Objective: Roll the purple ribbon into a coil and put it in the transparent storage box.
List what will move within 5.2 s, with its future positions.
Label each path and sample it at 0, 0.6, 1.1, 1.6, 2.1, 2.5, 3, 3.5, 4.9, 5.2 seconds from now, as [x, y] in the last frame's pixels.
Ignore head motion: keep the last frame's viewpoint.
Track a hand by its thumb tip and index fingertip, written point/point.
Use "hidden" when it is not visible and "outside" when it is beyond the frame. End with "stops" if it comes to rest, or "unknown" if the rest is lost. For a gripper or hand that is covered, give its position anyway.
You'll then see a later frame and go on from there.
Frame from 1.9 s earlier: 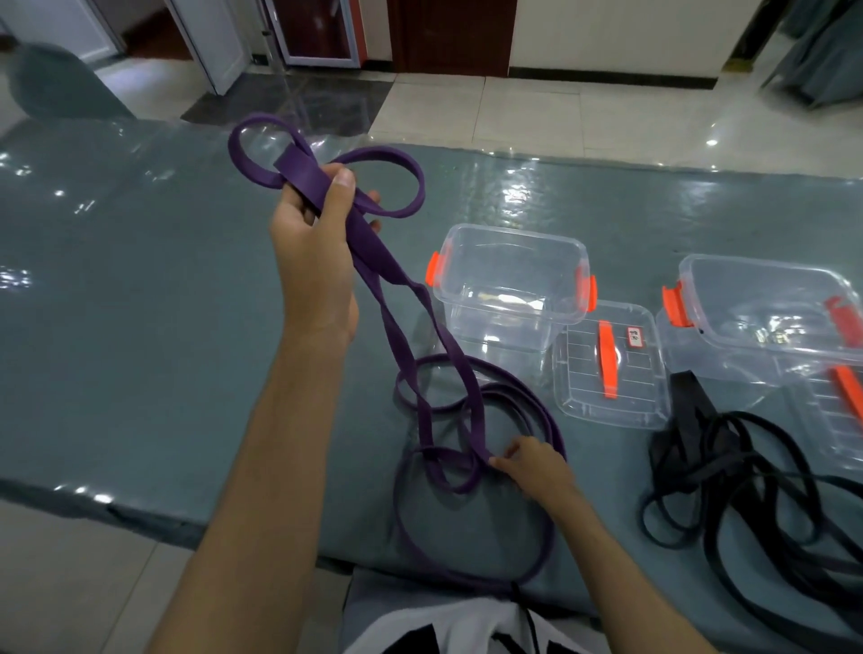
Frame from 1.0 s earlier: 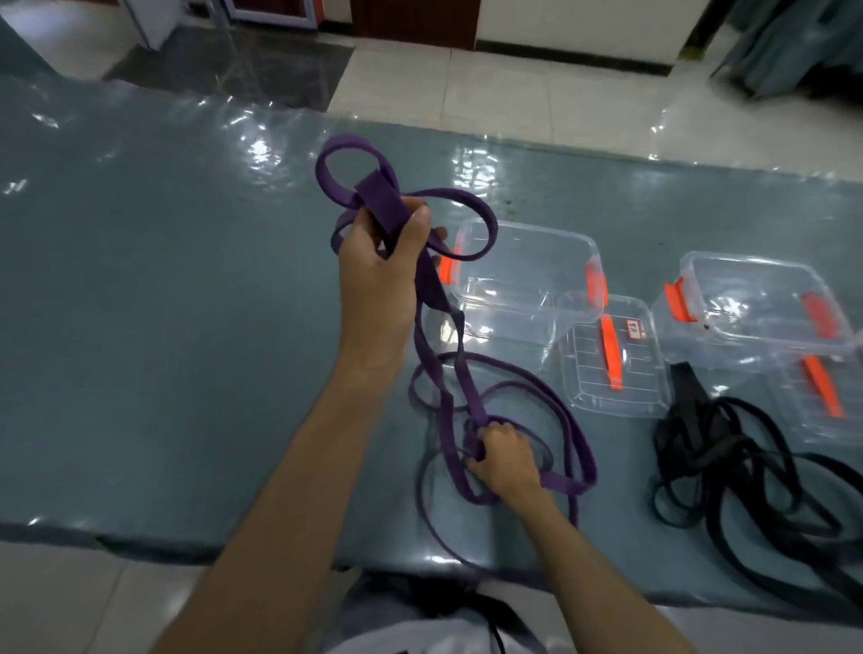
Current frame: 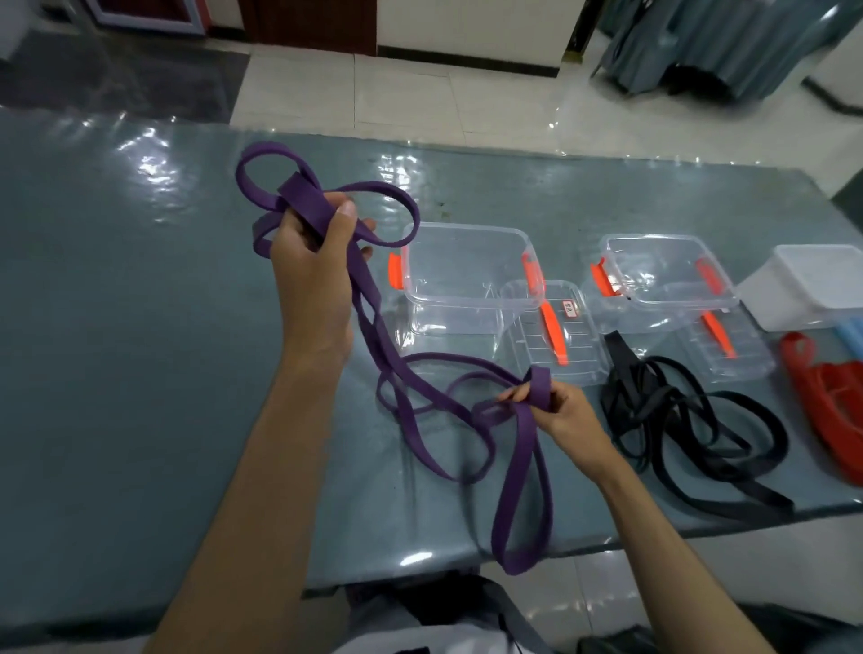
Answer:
purple ribbon: [353, 263] [444, 271] [491, 337] [452, 385] [481, 416] [452, 426] [478, 401] [538, 324] [538, 325] [531, 331]
purple ribbon: [519, 425] [532, 418] [519, 454] stops
left hand: [347, 211]/[348, 205] [461, 252]/[458, 246] [501, 365]/[503, 350] [468, 419]/[469, 400] [456, 438]/[472, 417] [434, 469]/[430, 405] [425, 358]/[437, 360] [529, 404]/[561, 360] [542, 331]/[537, 300] [523, 352]/[514, 309]
right hand: [515, 408]/[515, 404] [521, 400]/[530, 411] [536, 316]/[507, 343] [519, 380]/[505, 359] [517, 350]/[499, 364] [574, 310]/[553, 340] [544, 354]/[527, 356] [529, 332]/[529, 308] [519, 351]/[529, 311] [599, 295]/[572, 306]

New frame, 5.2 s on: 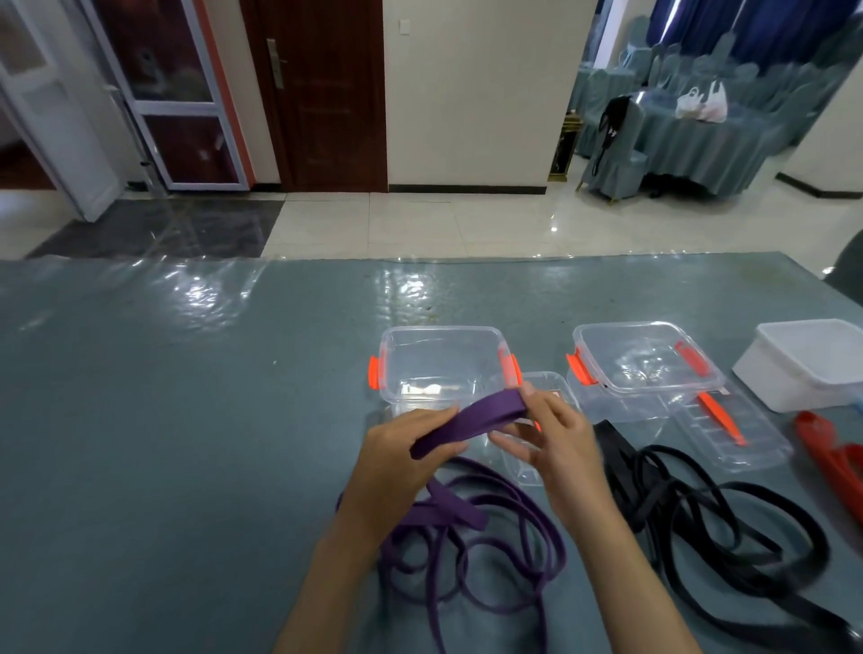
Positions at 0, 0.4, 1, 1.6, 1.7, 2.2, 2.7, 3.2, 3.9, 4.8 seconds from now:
purple ribbon: [465, 425] [449, 435] [471, 443] [473, 432] [469, 429] [460, 430] [465, 424] [475, 399] [469, 390] [463, 375]
left hand: [461, 446]/[450, 404] [441, 460]/[433, 415] [488, 445]/[483, 420] [493, 431]/[482, 416] [484, 426]/[477, 411] [456, 437]/[451, 410] [457, 422]/[447, 400] [459, 400]/[458, 390] [455, 394]/[453, 366] [460, 393]/[449, 362]
right hand: [521, 386]/[503, 398] [494, 407]/[496, 407] [495, 414]/[495, 415] [500, 419]/[484, 426] [496, 423]/[476, 429] [483, 418]/[474, 423] [479, 419]/[485, 401] [490, 403]/[498, 398] [478, 394]/[488, 380] [475, 371]/[483, 363]

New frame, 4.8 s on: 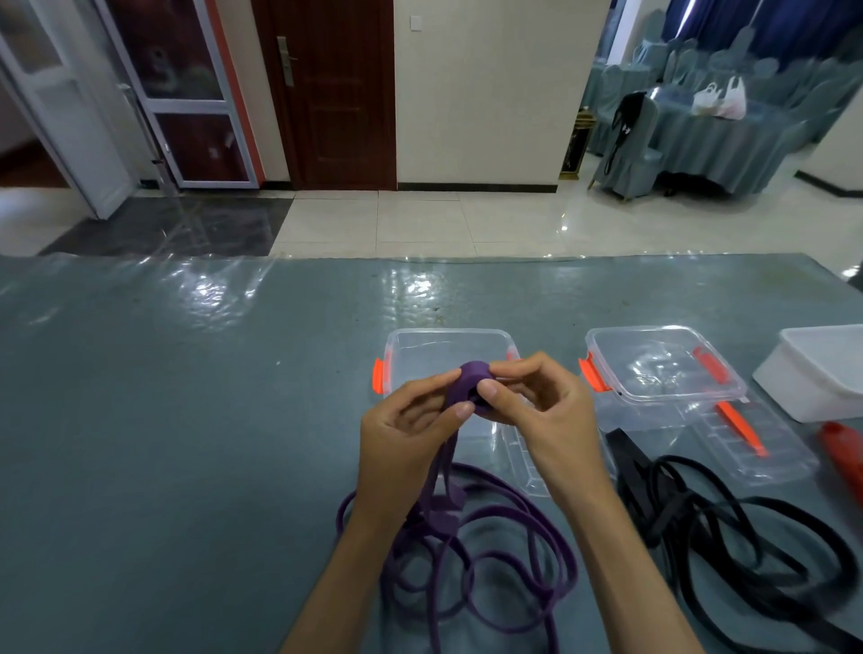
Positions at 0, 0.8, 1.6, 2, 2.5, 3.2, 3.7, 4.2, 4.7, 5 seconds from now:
purple ribbon: [471, 387] [473, 385] [464, 389] [455, 386] [460, 378] [450, 388] stops
left hand: [468, 406]/[456, 372] [460, 396]/[454, 366] [454, 395]/[445, 367] [450, 394]/[435, 374] [455, 404]/[441, 367] [431, 392]/[421, 361] [437, 383]/[426, 361] [436, 375]/[429, 353] [435, 381]/[423, 352] [437, 384]/[426, 354]
right hand: [484, 383]/[492, 374] [491, 385]/[501, 384] [480, 379]/[482, 363] [467, 378]/[472, 359] [467, 365]/[477, 353] [462, 373]/[478, 380] [470, 380]/[479, 374] [469, 358]/[478, 365] [468, 377]/[474, 352] [461, 374]/[480, 370]

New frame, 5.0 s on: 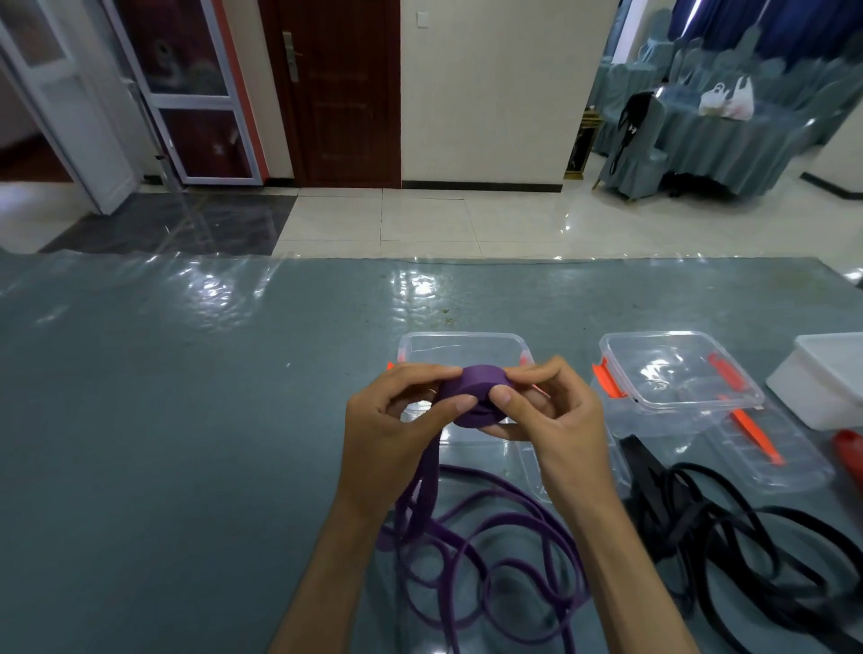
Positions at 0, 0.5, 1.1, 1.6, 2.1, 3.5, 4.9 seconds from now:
purple ribbon: [479, 396] [487, 391] [498, 360] [498, 278] [478, 309] [513, 339] [488, 357]
left hand: [468, 398]/[456, 366] [462, 396]/[457, 358] [468, 354]/[460, 326] [470, 278]/[457, 235] [450, 297]/[437, 282] [489, 347]/[470, 307] [469, 348]/[457, 306]
right hand: [493, 388]/[511, 383] [511, 379]/[519, 374] [523, 373]/[534, 339] [524, 278]/[543, 243] [500, 315]/[511, 279] [547, 318]/[562, 291] [516, 347]/[537, 350]

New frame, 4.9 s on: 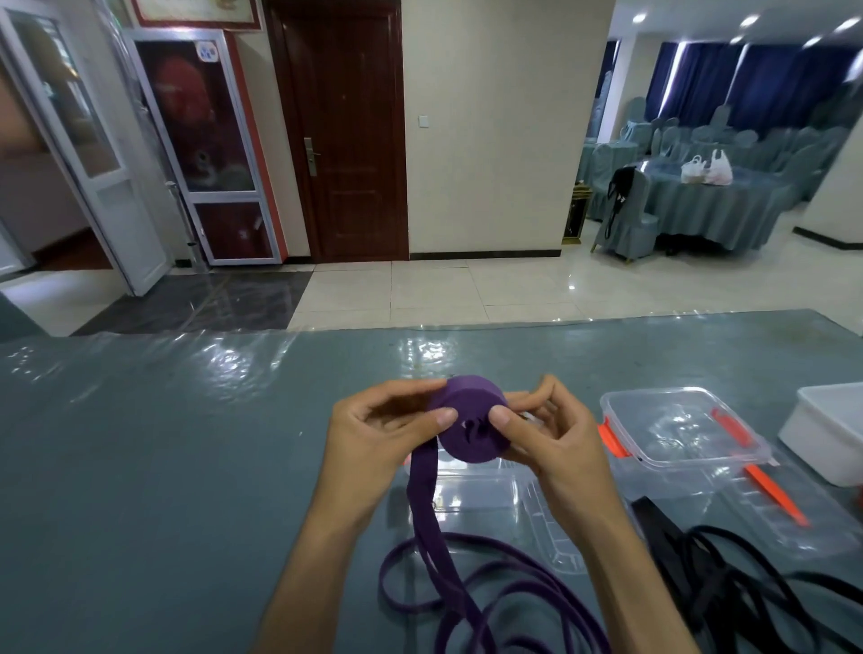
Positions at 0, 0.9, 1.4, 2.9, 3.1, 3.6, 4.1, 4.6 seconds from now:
purple ribbon: [471, 419] [480, 359] [480, 364] [474, 426] [475, 432] [477, 440] [470, 436] [480, 438]
left hand: [453, 412]/[443, 376] [417, 377]/[430, 371] [444, 359]/[428, 321] [470, 415]/[448, 387] [481, 415]/[455, 387] [462, 415]/[448, 384] [463, 418]/[437, 385] [474, 420]/[442, 363]
right hand: [493, 409]/[513, 411] [486, 332]/[492, 313] [483, 333]/[485, 320] [494, 411]/[514, 401] [499, 415]/[496, 386] [488, 419]/[505, 406] [485, 411]/[499, 402] [487, 395]/[490, 375]

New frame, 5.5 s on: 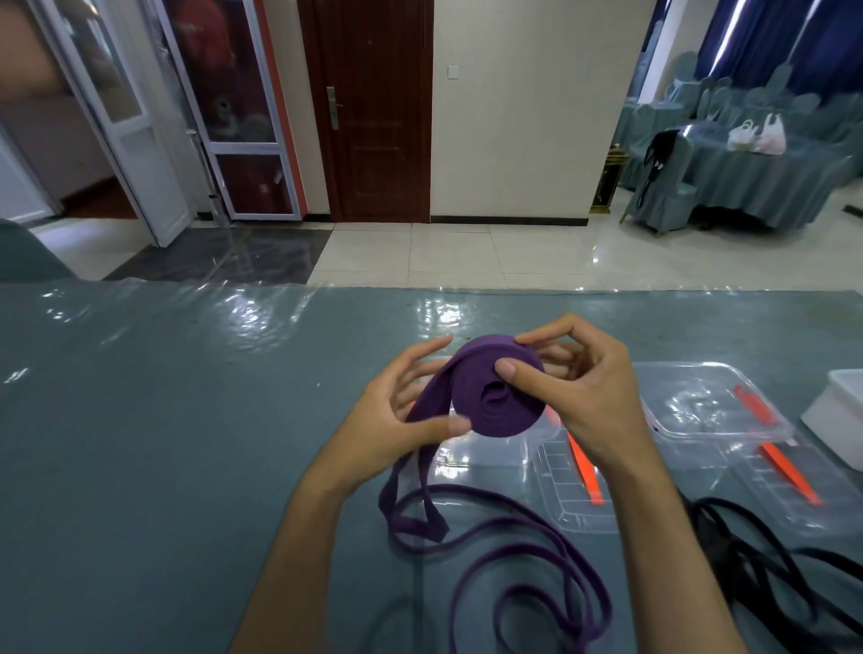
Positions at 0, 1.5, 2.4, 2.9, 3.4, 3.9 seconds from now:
purple ribbon: [495, 387] [553, 400] [547, 433] [500, 440] [531, 431] [497, 405]
left hand: [470, 420]/[450, 338] [387, 547]/[391, 544] [320, 559]/[316, 581] [415, 434]/[411, 409] [510, 414]/[495, 390] [485, 403]/[465, 364]
right hand: [496, 364]/[518, 340] [567, 379]/[594, 369] [551, 419]/[577, 406] [499, 427]/[518, 408] [526, 417]/[541, 382] [510, 378]/[513, 371]

